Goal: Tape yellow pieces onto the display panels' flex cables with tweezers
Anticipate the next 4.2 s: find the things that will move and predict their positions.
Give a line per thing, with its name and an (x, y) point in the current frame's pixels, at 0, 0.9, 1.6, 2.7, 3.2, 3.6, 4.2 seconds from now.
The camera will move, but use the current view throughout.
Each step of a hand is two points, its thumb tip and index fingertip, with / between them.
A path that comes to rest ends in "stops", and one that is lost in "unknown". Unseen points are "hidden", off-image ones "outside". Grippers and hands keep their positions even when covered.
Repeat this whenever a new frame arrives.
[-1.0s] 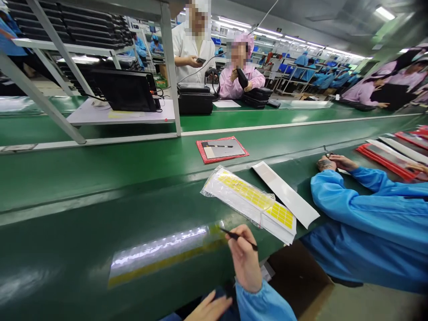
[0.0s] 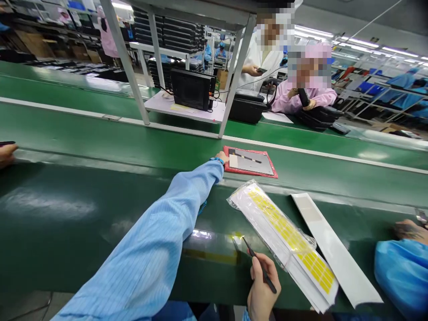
black tweezers: (259, 266) (237, 265) (195, 242) (194, 242) (194, 243) (195, 244) (192, 247)
display panel on red bubble wrap: (250, 161) (180, 208) (179, 203) (180, 203) stops
small yellow tape piece: (239, 238) (215, 239) (176, 229) stops
left hand: (235, 156)/(229, 155) (191, 250)/(190, 262) (165, 254)/(174, 241) (168, 256)/(176, 244) (170, 257)/(177, 238) (170, 255)/(176, 235) (173, 257)/(182, 234)
right hand: (254, 258)/(255, 256) (231, 259)/(235, 259) (189, 238)/(192, 241) (188, 237)/(191, 241) (188, 238)/(191, 241) (189, 239)/(191, 242) (187, 241)/(186, 243)

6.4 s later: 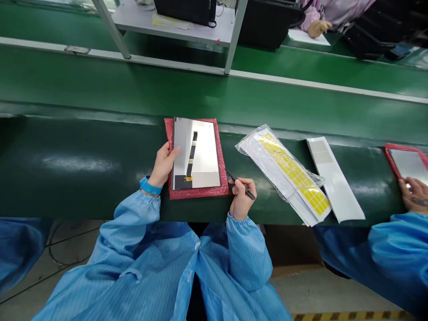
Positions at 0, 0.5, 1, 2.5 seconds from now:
black tweezers: (241, 185) (245, 189) (265, 214) (249, 210)
display panel on red bubble wrap: (196, 156) (150, 154) (80, 150) hidden
right hand: (237, 180)/(239, 182) (240, 184)/(242, 187) (260, 207)/(261, 210) (244, 205)/(244, 207)

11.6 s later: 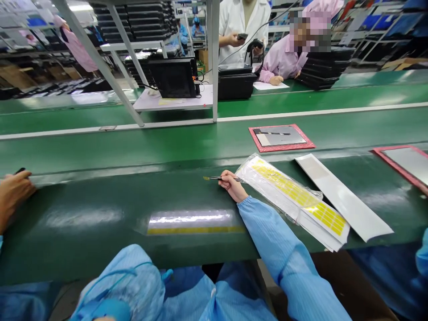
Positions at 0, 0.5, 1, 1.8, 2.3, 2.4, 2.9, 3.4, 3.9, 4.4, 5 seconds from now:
black tweezers: (226, 179) (225, 177) (252, 190) (281, 245) (278, 239) (271, 239) (223, 225) (214, 219) stops
display panel on red bubble wrap: (281, 137) (281, 137) (281, 137) (224, 166) (194, 181) (193, 189) (190, 192) (190, 189) stops
small yellow tape piece: (206, 178) (206, 175) (227, 180) (267, 216) (257, 212) (247, 212) (200, 218) (194, 216) stops
right hand: (221, 177)/(223, 178) (221, 176)/(223, 175) (243, 187)/(246, 186) (277, 235)/(276, 238) (271, 230)/(273, 234) (263, 230)/(265, 235) (217, 222)/(219, 225) (209, 218)/(209, 219) stops

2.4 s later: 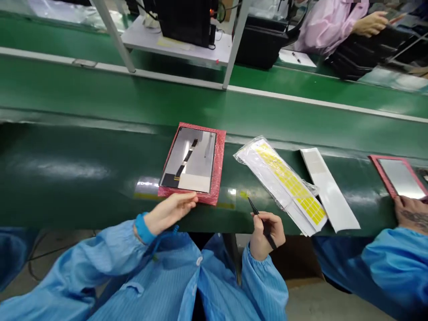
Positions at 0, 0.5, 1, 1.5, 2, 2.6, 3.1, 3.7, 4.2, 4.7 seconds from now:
black tweezers: (262, 223) (217, 202) (209, 196) (208, 197) (207, 196) (207, 196) (207, 197) (208, 197) (237, 196) (242, 197)
small yellow tape piece: (244, 194) (194, 192) (188, 189) stops
left hand: (194, 195)/(195, 194) (186, 212)/(191, 213) (176, 205)/(183, 198) (178, 207)/(186, 197) (180, 207)/(187, 195) (179, 207)/(185, 196) (180, 207)/(186, 195) (183, 208)/(194, 193) (188, 211)/(200, 195) (184, 208)/(188, 190)
right hand: (256, 214)/(257, 218) (212, 199)/(213, 202) (204, 194)/(203, 194) (203, 195)/(202, 196) (203, 196)/(201, 196) (203, 195)/(202, 196) (203, 196)/(201, 196) (203, 195)/(201, 196) (233, 192)/(231, 193) (238, 191)/(237, 193)

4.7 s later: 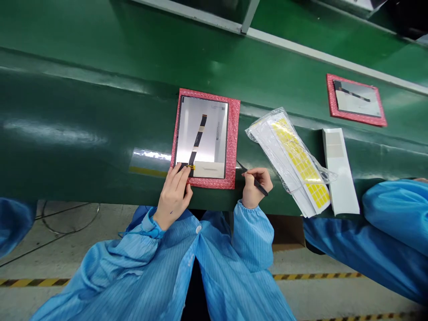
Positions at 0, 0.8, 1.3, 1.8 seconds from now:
black tweezers: (252, 178) (255, 180) (255, 179) (275, 186)
display panel on red bubble wrap: (205, 138) (205, 141) (106, 114) (16, 93)
small yellow tape piece: (191, 167) (193, 167) (89, 150) hidden
left hand: (187, 185)/(193, 167) (182, 127)/(183, 135) (72, 98)/(83, 109) (84, 140)/(81, 106)
right hand: (248, 172)/(248, 174) (250, 173)/(249, 173) (250, 173)/(250, 173) (270, 180)/(272, 180)

